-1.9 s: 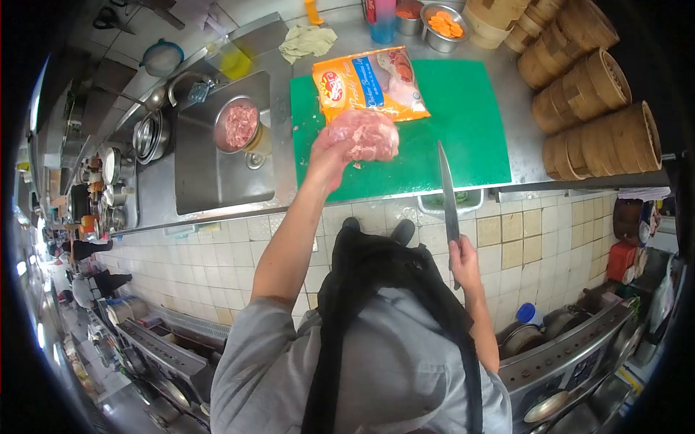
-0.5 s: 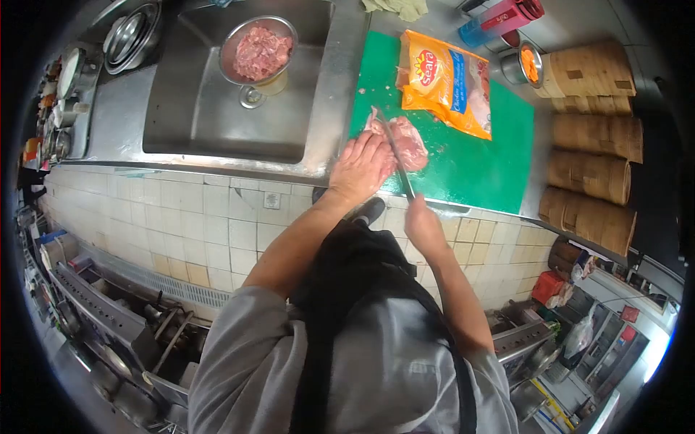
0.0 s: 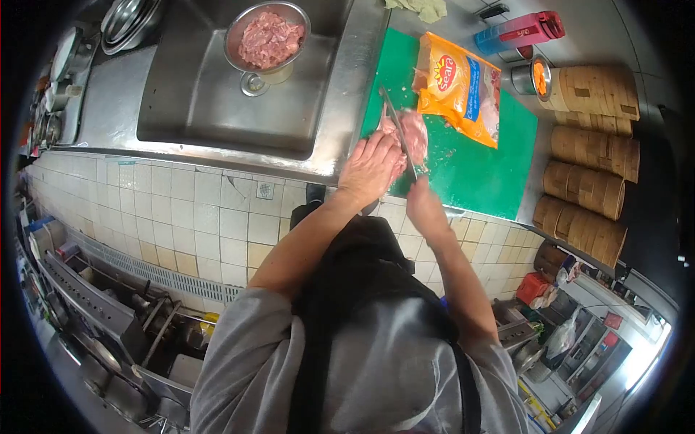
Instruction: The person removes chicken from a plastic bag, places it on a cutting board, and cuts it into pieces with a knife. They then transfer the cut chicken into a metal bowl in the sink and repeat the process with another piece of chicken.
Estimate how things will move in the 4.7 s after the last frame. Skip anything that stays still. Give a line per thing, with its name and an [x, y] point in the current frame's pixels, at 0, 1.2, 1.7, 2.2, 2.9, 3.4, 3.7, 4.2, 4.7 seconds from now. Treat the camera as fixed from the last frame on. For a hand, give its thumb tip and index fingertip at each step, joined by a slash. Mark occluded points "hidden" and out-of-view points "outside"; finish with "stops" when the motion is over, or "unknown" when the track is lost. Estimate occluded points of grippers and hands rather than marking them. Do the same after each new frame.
long kitchen knife: [405, 146] [437, 185] [451, 196] [428, 188] [423, 151] [421, 150] [417, 194] [413, 187] [422, 177]
raw boneless chicken piece: [391, 141] [395, 157] [406, 140] [409, 143] [406, 138] [406, 133] [411, 139] [412, 137] [404, 137]
raw boneless chicken piece: [415, 137] [445, 168] [454, 169] stops
left hand: [397, 169]/[397, 147] [395, 152]/[393, 141] [403, 122]/[406, 100] [406, 153]/[408, 121] [407, 150]/[406, 120] [405, 149]/[406, 120] [406, 149]/[404, 120] [406, 146]/[404, 117] [385, 141]/[386, 130]
right hand: [411, 188]/[419, 186] [437, 217]/[441, 217] [451, 230]/[454, 229] [435, 218]/[433, 215] [426, 172]/[426, 179] [423, 169]/[423, 178] [419, 212]/[415, 220] [415, 202]/[413, 211] [433, 218]/[439, 218]

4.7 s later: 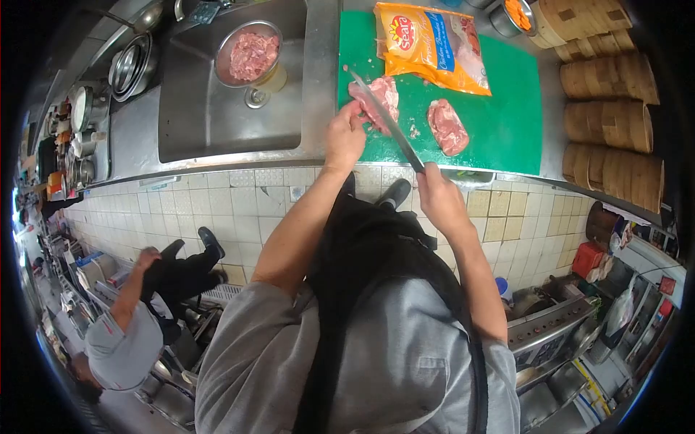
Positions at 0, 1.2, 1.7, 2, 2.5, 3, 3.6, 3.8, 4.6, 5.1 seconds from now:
long kitchen knife: [399, 136] [443, 159] [429, 156] [420, 154] [401, 127] [415, 150] [416, 160] [420, 161] [418, 164] [401, 133]
raw boneless chicken piece: [377, 103] [383, 116] [388, 111] [388, 118] [391, 117] [388, 118] [385, 121] [387, 119] [389, 121] [385, 116]
left hand: [357, 112]/[358, 102] [386, 98]/[372, 84] [389, 120]/[386, 96] [391, 124]/[388, 108] [386, 127]/[388, 114] [384, 130]/[384, 119] [387, 129]/[384, 122] [392, 132]/[389, 124] [387, 129]/[385, 119] [386, 132]/[387, 122]
right hand: [421, 176]/[429, 175] [453, 197]/[459, 196] [442, 196]/[447, 190] [436, 194]/[442, 192] [419, 165]/[424, 161] [433, 191]/[438, 187] [436, 200]/[441, 199] [436, 202]/[442, 201] [433, 206]/[440, 204] [420, 172]/[422, 167]

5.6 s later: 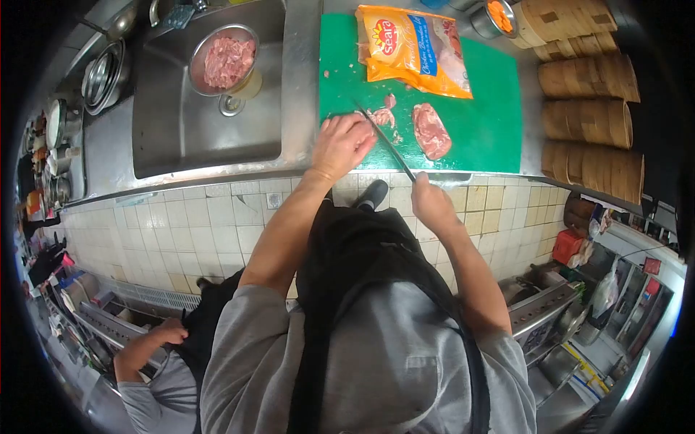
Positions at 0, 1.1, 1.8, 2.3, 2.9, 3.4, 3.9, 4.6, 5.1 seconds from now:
long kitchen knife: [395, 153] [415, 167] [424, 153] [400, 150] [387, 131] [420, 149] [419, 156] [402, 155] [381, 122]
left hand: [372, 139]/[369, 123] [369, 103]/[357, 96] [354, 123]/[353, 105] [369, 121]/[367, 112] [367, 120]/[365, 114] [359, 133]/[351, 124] [350, 126]/[345, 112] [374, 129]/[375, 118] [370, 126]/[372, 115]
right hand: [417, 189]/[422, 185] [427, 207]/[433, 201] [433, 188]/[439, 186] [423, 187]/[426, 183] [412, 169]/[415, 163] [428, 185]/[434, 183] [428, 198]/[435, 197] [421, 196]/[424, 194] [402, 159]/[405, 153]

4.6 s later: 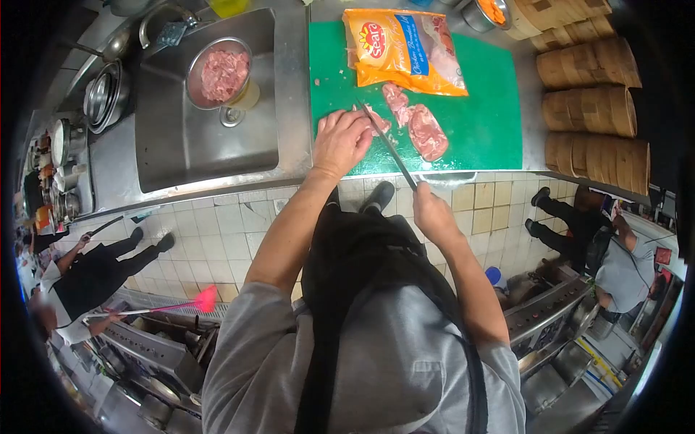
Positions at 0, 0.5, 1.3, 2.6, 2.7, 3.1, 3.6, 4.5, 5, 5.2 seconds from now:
long kitchen knife: [397, 158] [375, 126] [396, 162] [408, 163] [407, 161] [393, 158] [374, 126] [399, 155] [388, 164] [380, 152]
raw boneless chicken piece: [370, 124] [363, 117] [364, 129] [357, 124] [359, 125] [364, 123] [360, 116] [353, 130] stops
left hand: [367, 134]/[367, 123] [363, 131]/[364, 120] [359, 145]/[358, 135] [352, 116]/[346, 103] [354, 123]/[348, 105] [363, 132]/[362, 123] [362, 130]/[360, 122] [355, 127]/[349, 115] [352, 133]/[349, 122] [352, 136]/[351, 124]
right hand: [419, 198]/[423, 196] [398, 162]/[401, 156] [419, 201]/[422, 198] [423, 202]/[431, 197] [422, 201]/[429, 196] [416, 197]/[419, 194] [400, 162]/[402, 156] [423, 196]/[430, 191] [410, 202]/[415, 199] [401, 188]/[407, 183]

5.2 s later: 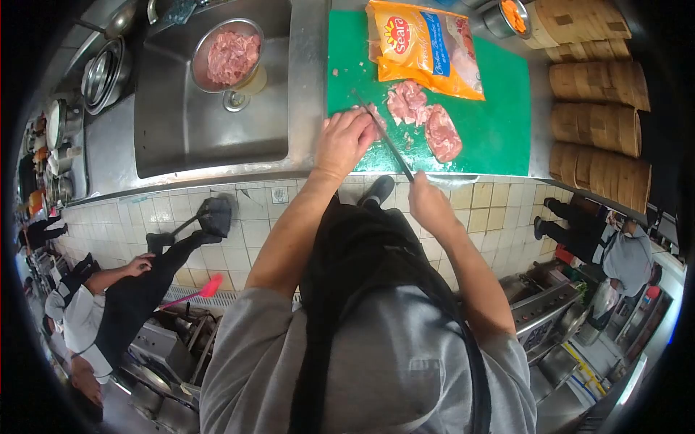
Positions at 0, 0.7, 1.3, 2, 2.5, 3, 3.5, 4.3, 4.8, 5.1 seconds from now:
long kitchen knife: [394, 150] [393, 150] [402, 165] [393, 164] [393, 167] [398, 173] [424, 160] [468, 207] [472, 201] [471, 196]
raw boneless chicken piece: [371, 123] [372, 124] [363, 127] [365, 123] [371, 126] [368, 119] [403, 101] [421, 116] [403, 117] [410, 105]
left hand: [369, 131]/[369, 119] [368, 130]/[366, 121] [357, 135]/[357, 127] [365, 137]/[364, 129] [364, 134]/[363, 129] [363, 136]/[361, 131] [361, 119]/[360, 115] [436, 135]/[440, 100] [406, 125]/[409, 114] [427, 94]/[420, 95]
right hand: [414, 187]/[419, 183] [412, 191]/[418, 186] [415, 204]/[423, 202] [410, 201]/[416, 197] [405, 204]/[413, 200] [412, 215]/[419, 212] [429, 200]/[438, 199] [460, 243]/[465, 243] [468, 236]/[471, 238] [468, 229]/[471, 232]

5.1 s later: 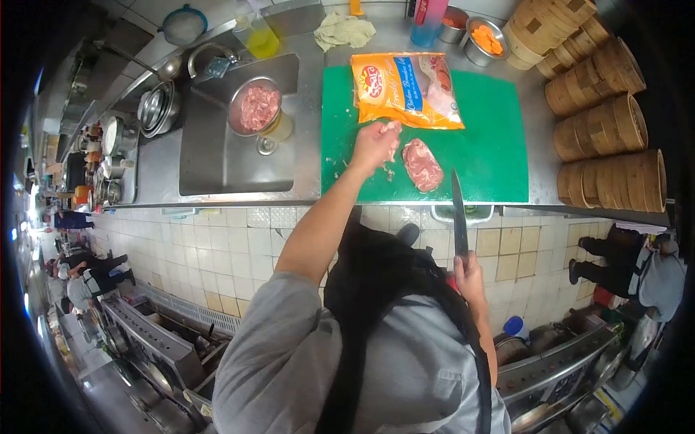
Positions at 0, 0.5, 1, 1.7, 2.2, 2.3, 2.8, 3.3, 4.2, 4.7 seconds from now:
long kitchen knife: [460, 225] [439, 199] [415, 201] [443, 212] [452, 220] [453, 220] [453, 222] [406, 201] [379, 165] [381, 185]
raw boneless chicken piece: [390, 141] [265, 105] [255, 106] hidden hidden hidden hidden hidden hidden hidden
raw boneless chicken piece: [422, 165] [422, 165] [422, 165] [425, 170] [416, 175] [408, 165] [368, 141] [363, 160] [366, 163] [371, 161]
left hand: [397, 128]/[395, 130] [260, 83]/[264, 81] [237, 93]/[237, 94] [412, 150]/[423, 141] [412, 172]/[412, 160] [409, 169]/[405, 161] [372, 135]/[377, 131] [344, 156]/[341, 135] [362, 166]/[360, 137] [362, 166]/[362, 137]
right hand: [457, 258]/[463, 261] [425, 236]/[429, 241] [399, 235]/[404, 237] [425, 242]/[431, 242] [445, 252]/[448, 256] [446, 251]/[449, 255] [448, 254]/[449, 255] [414, 234]/[416, 240] [384, 187]/[390, 194] [382, 211]/[385, 222]

